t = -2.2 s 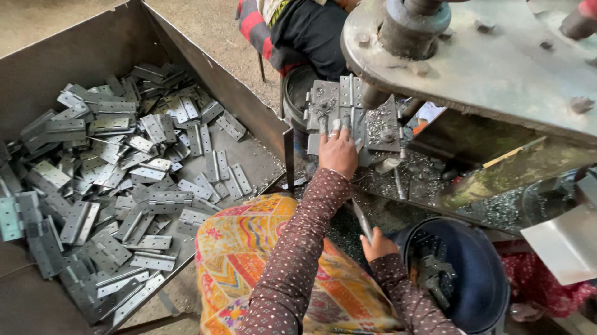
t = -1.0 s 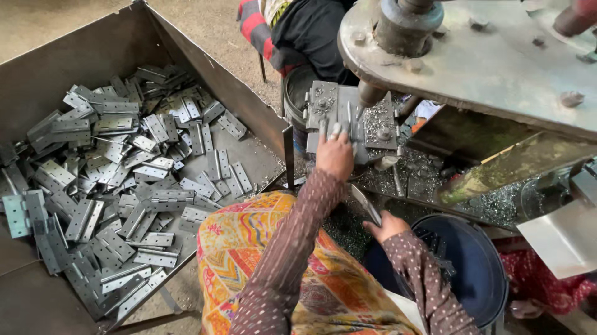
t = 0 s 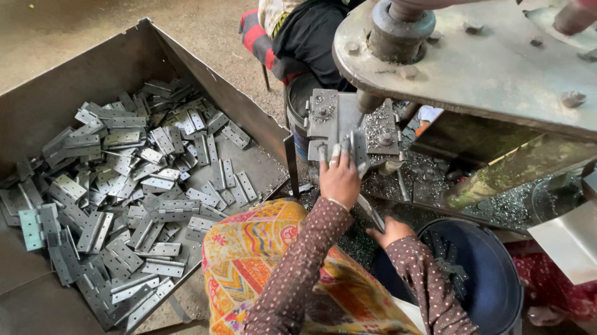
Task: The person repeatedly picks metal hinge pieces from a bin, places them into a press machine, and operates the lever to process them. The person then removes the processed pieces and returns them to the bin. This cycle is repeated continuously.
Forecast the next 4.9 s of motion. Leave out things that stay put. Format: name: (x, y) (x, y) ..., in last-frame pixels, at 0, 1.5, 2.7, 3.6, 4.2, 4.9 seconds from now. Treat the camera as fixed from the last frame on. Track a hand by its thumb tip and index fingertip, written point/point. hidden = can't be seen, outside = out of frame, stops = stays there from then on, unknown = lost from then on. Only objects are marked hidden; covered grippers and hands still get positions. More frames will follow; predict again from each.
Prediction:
metal press lever: (371, 212) (371, 216) (386, 204) (374, 207) (370, 210) (367, 222)
steel hinge: (355, 149) (353, 118) (352, 105) stops
steel hinge: hidden hidden (145, 214) (338, 145) (352, 138) (355, 136)
left hand: (360, 164)/(346, 153) (350, 147)/(348, 143) (160, 230)/(155, 221) (336, 158)/(340, 142) (354, 157)/(347, 142) (353, 155)/(348, 140)
right hand: (367, 230)/(387, 225) (373, 237)/(388, 236) (388, 226)/(407, 230) (374, 225)/(393, 226) (368, 230)/(388, 230) (366, 238)/(380, 230)

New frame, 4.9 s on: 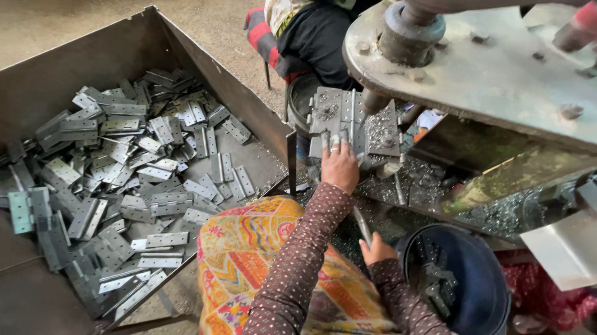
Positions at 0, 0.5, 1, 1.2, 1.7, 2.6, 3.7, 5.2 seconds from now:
metal press lever: (362, 223) (360, 220) (362, 219) (366, 209) (365, 213) (364, 212) (362, 221) (372, 215)
steel hinge: (354, 137) (352, 127) (351, 116) (352, 107) (352, 143) (351, 151) (351, 135) (360, 108)
left hand: (351, 156)/(346, 141) (349, 151)/(346, 142) (347, 147)/(345, 137) (350, 139)/(348, 130) (349, 174)/(350, 165) (350, 172)/(330, 159) (348, 156)/(346, 145) (332, 160)/(328, 150)

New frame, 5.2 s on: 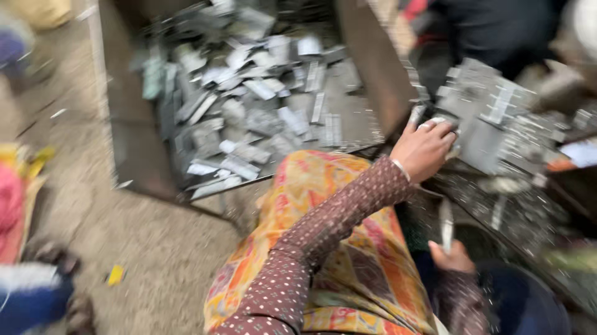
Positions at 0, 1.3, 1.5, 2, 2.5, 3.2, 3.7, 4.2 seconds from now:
metal press lever: (446, 223) (461, 227) (454, 224) (450, 221) (451, 222) (452, 220) (444, 221) (440, 218)
steel hinge: hidden (382, 124) (483, 111) (467, 136) (476, 152) (486, 139) (489, 132) (492, 117)
left hand: (451, 150)/(451, 137) (347, 134)/(368, 117) (450, 126)/(479, 114) (439, 142)/(452, 133) (450, 156)/(454, 132) (472, 158)/(479, 137) (476, 151)/(477, 141) (479, 143)/(474, 134)
right hand: (432, 241)/(448, 246) (451, 246)/(471, 254) (442, 245)/(460, 252) (439, 238)/(458, 244) (437, 239)/(457, 246) (442, 240)/(462, 248) (435, 244)/(453, 249) (428, 248)/(445, 255)

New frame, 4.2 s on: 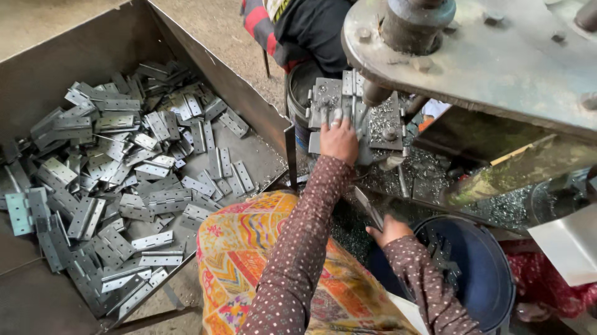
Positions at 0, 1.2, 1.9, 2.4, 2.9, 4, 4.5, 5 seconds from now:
metal press lever: (368, 207) (375, 201) (373, 208) (366, 218) (367, 216) (381, 209) (389, 208) (389, 208)
steel hinge: (355, 114) (373, 168) (357, 142) (357, 129) (356, 120) (356, 98) stops
left hand: (356, 138)/(350, 131) (363, 186)/(364, 173) (361, 163)/(346, 148) (354, 155)/(351, 145) (354, 146)/(350, 140) (334, 155)/(337, 142) (198, 210)/(197, 189) (197, 215)/(189, 201)
right hand: (369, 239)/(386, 238) (380, 212)/(394, 204) (370, 223)/(389, 215) (365, 234)/(379, 225) (366, 231)/(379, 224) (378, 232)/(396, 231) (388, 232)/(404, 234) (383, 228)/(402, 229)

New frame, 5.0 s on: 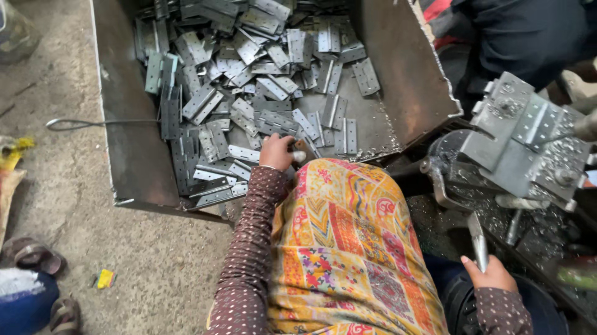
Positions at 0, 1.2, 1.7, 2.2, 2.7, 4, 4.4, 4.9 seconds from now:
metal press lever: (478, 240) (452, 230) (445, 227) (441, 234) (435, 236) (474, 233) (450, 236) (440, 230)
steel hinge: (300, 149) (500, 148) (503, 134) (507, 125) (504, 120) (489, 167) (499, 152) (497, 144)
left hand: (290, 150)/(289, 134) (498, 178)/(496, 165) (503, 164)/(496, 156) (505, 151)/(499, 146) (502, 145)/(497, 143) (496, 188)/(493, 170) (502, 178)/(501, 164) (497, 173)/(497, 162)
right hand: (462, 256)/(478, 266) (438, 250)/(454, 255) (435, 248)/(450, 252) (435, 247)/(445, 251) (432, 249)/(446, 250) (480, 245)/(496, 245) (440, 248)/(457, 252) (433, 246)/(450, 245)

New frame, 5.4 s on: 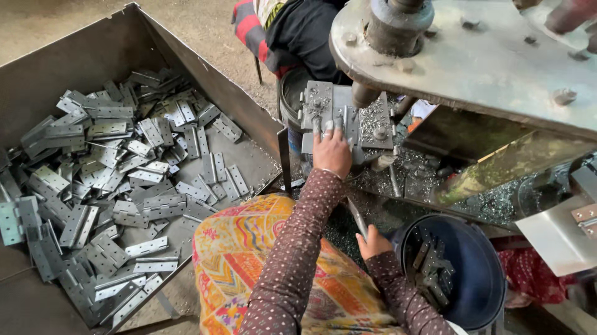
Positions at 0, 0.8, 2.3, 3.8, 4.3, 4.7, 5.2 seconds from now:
metal press lever: (357, 218) (363, 207) (387, 202) (363, 206) stops
steel hinge: (346, 121) (351, 102) (348, 93) (348, 93) hidden hidden hidden
steel hinge: hidden hidden (181, 201) (349, 119) (348, 103) (348, 103) (346, 134)
left hand: (349, 141)/(343, 135) (350, 134)/(346, 131) (171, 209)/(171, 197) (346, 138)/(343, 129) (346, 128)/(343, 126) (344, 128)/(341, 125) (343, 161)/(343, 151)
right hand: (358, 232)/(372, 222) (365, 230)/(381, 225) (383, 225)/(400, 223) (362, 233)/(377, 228) (363, 231)/(377, 230) (364, 233)/(379, 229) (364, 220)/(381, 215)

